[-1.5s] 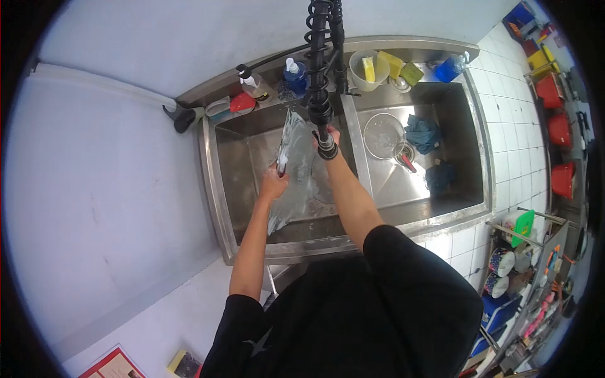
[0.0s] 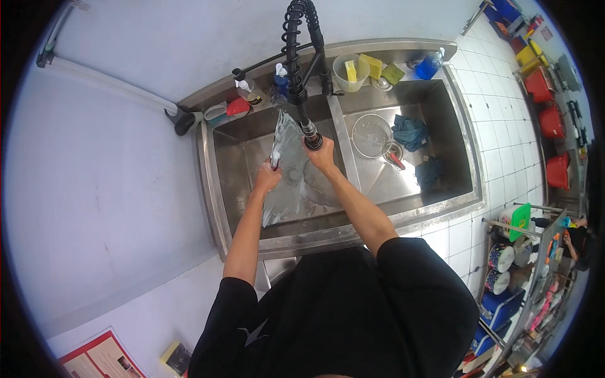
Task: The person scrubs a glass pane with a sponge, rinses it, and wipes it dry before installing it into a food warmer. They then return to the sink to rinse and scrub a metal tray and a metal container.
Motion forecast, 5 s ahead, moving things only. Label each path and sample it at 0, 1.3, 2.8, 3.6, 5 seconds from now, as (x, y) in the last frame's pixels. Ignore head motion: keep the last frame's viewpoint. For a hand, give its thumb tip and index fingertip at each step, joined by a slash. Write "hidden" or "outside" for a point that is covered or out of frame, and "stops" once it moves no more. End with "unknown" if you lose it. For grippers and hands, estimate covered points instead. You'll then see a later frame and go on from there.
right hand: (304, 139)/(310, 141) (316, 139)/(312, 146) (307, 142)/(306, 146) (322, 140)/(324, 151) (313, 134)/(315, 138)

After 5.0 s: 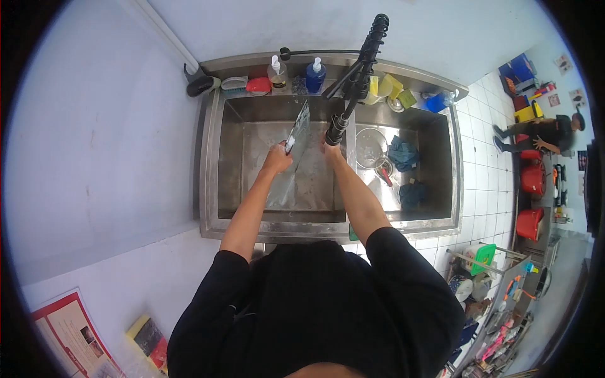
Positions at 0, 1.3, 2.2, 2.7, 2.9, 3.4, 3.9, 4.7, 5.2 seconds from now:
black faucet spray head: (337, 129) (337, 129) (335, 131) (356, 137) (358, 154) (338, 138) (343, 137) (297, 143) (282, 156)
left hand: (288, 154)/(287, 147) (290, 155)/(289, 148) (289, 155)/(288, 148) (291, 156)/(289, 148) (293, 156)/(291, 148) (292, 156)/(288, 148) (290, 156)/(287, 149) (303, 157)/(302, 153) (295, 154)/(294, 154)
right hand: (324, 132)/(324, 136) (317, 141)/(316, 140) (343, 130)/(339, 119) (355, 135)/(355, 129) (360, 147)/(361, 140) (343, 142)/(328, 136) (338, 139)/(336, 150) (302, 127)/(300, 125) (298, 133)/(294, 129)

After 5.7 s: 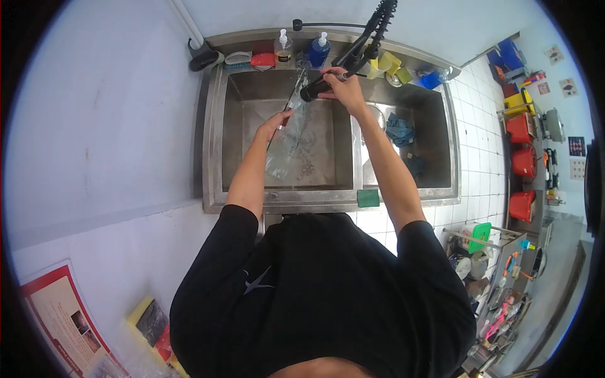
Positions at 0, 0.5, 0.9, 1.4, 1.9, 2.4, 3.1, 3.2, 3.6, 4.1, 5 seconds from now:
glass pane with red handle: (287, 128) (289, 127) (289, 125) (290, 125) (289, 126) (285, 126) (286, 130) (286, 128) (287, 127) (291, 127) (308, 141)
black faucet spray head: (317, 87) (317, 93) (326, 73) (328, 71) (317, 90) (309, 108) (307, 114) (311, 108) (327, 79) (335, 88) (329, 105)
left hand: (294, 110)/(295, 119) (286, 102)/(294, 110) (281, 102)/(292, 113) (283, 103)/(291, 113) (282, 105)/(292, 116) (281, 109)/(290, 118) (271, 121)/(283, 126) (269, 120)/(281, 124) (273, 109)/(280, 118) (280, 109)/(283, 116) (320, 134)/(320, 123)
right hand: (329, 74)/(325, 72) (325, 81)/(321, 79) (333, 66)/(331, 61) (335, 66)/(333, 61) (328, 77)/(324, 74) (322, 89)/(317, 87) (321, 92)/(316, 91) (324, 90)/(318, 88) (337, 73)/(333, 68) (338, 82)/(336, 78) (335, 87)/(331, 87)

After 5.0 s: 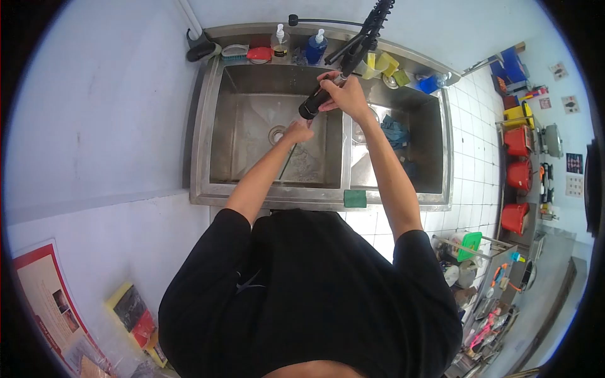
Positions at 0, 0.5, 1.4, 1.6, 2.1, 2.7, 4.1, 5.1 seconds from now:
glass pane with red handle: (297, 137) (311, 136) (307, 144) (305, 146) (303, 134) (279, 109) (276, 102) (279, 100)
black faucet spray head: (317, 101) (342, 86) (330, 103) (329, 108) (339, 81) (314, 83) (302, 69) (311, 75)
left hand: (309, 130)/(310, 120) (332, 144)/(325, 123) (335, 145)/(334, 123) (332, 143)/(331, 122) (316, 141)/(323, 117) (284, 110)/(296, 103) (260, 58)/(277, 69) (279, 60)/(286, 75)
right hand: (324, 83)/(320, 83) (335, 70)/(335, 67) (331, 87)/(330, 87) (330, 88)/(330, 90) (336, 67)/(337, 67) (320, 71)/(317, 69) (316, 63)/(311, 59) (321, 69)/(317, 65)

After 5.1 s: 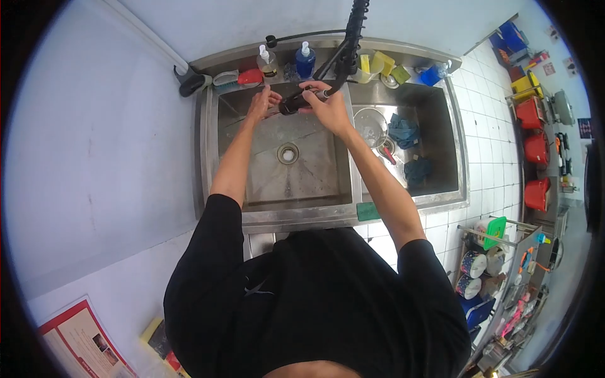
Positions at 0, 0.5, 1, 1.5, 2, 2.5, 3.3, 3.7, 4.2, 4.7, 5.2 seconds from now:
glass pane with red handle: (276, 125) (275, 125) (269, 131) (271, 134) (286, 166) (288, 173) (293, 169) stops
black faucet spray head: (297, 102) (301, 104) (272, 112) (266, 115) (283, 136) (283, 144) (325, 139) (306, 140) (309, 144) (339, 138) (309, 124)
left hand: (267, 84)/(279, 98) (276, 90)/(281, 101) (285, 117)/(282, 107) (286, 105)/(286, 101) (306, 172)/(312, 159) (305, 182)/(311, 165) stops
right hand: (306, 94)/(302, 89) (314, 94)/(310, 89) (288, 96)/(284, 91) (283, 96)/(280, 92) (292, 106)/(290, 107) (291, 111)/(290, 114) (321, 114)/(327, 114) (307, 116)/(308, 115) (311, 118)/(311, 118) (332, 115)/(337, 113) (307, 105)/(310, 105)

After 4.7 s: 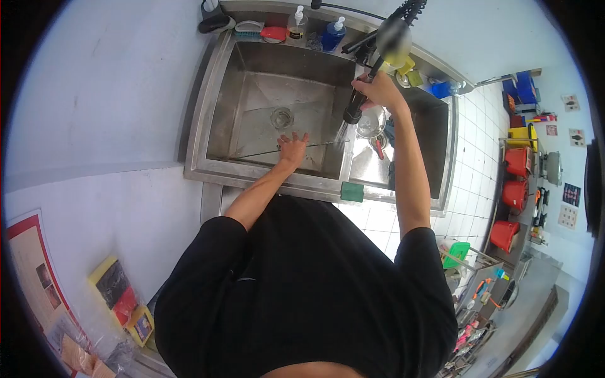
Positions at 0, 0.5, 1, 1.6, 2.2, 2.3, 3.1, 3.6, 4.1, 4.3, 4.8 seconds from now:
glass pane with red handle: (289, 134) (290, 132) (289, 127) (284, 84) (280, 84) (282, 84) (284, 92) (287, 94) (292, 96) (290, 96) (282, 105)
black faucet spray head: (356, 106) (332, 84) (326, 83) (350, 59) (330, 56) (330, 56) (356, 68) (361, 91) (357, 83) stops
left hand: (301, 146)/(304, 134) (299, 146)/(305, 134) (298, 140)/(307, 126) (292, 81)/(295, 75) (294, 47)/(294, 64) (293, 40)/(298, 65) (306, 65)/(296, 75) (298, 82)/(294, 78) (295, 83)/(290, 79) (290, 83)/(285, 80) (277, 94)/(270, 91)
right hand: (356, 84)/(359, 85) (334, 67)/(336, 69) (334, 68)/(331, 68) (349, 60)/(349, 56) (336, 59)/(330, 54) (333, 59)/(327, 55) (346, 66)/(345, 65) (353, 84)/(347, 84) (335, 80)/(331, 86) (363, 74)/(356, 74) (382, 72)/(375, 70)

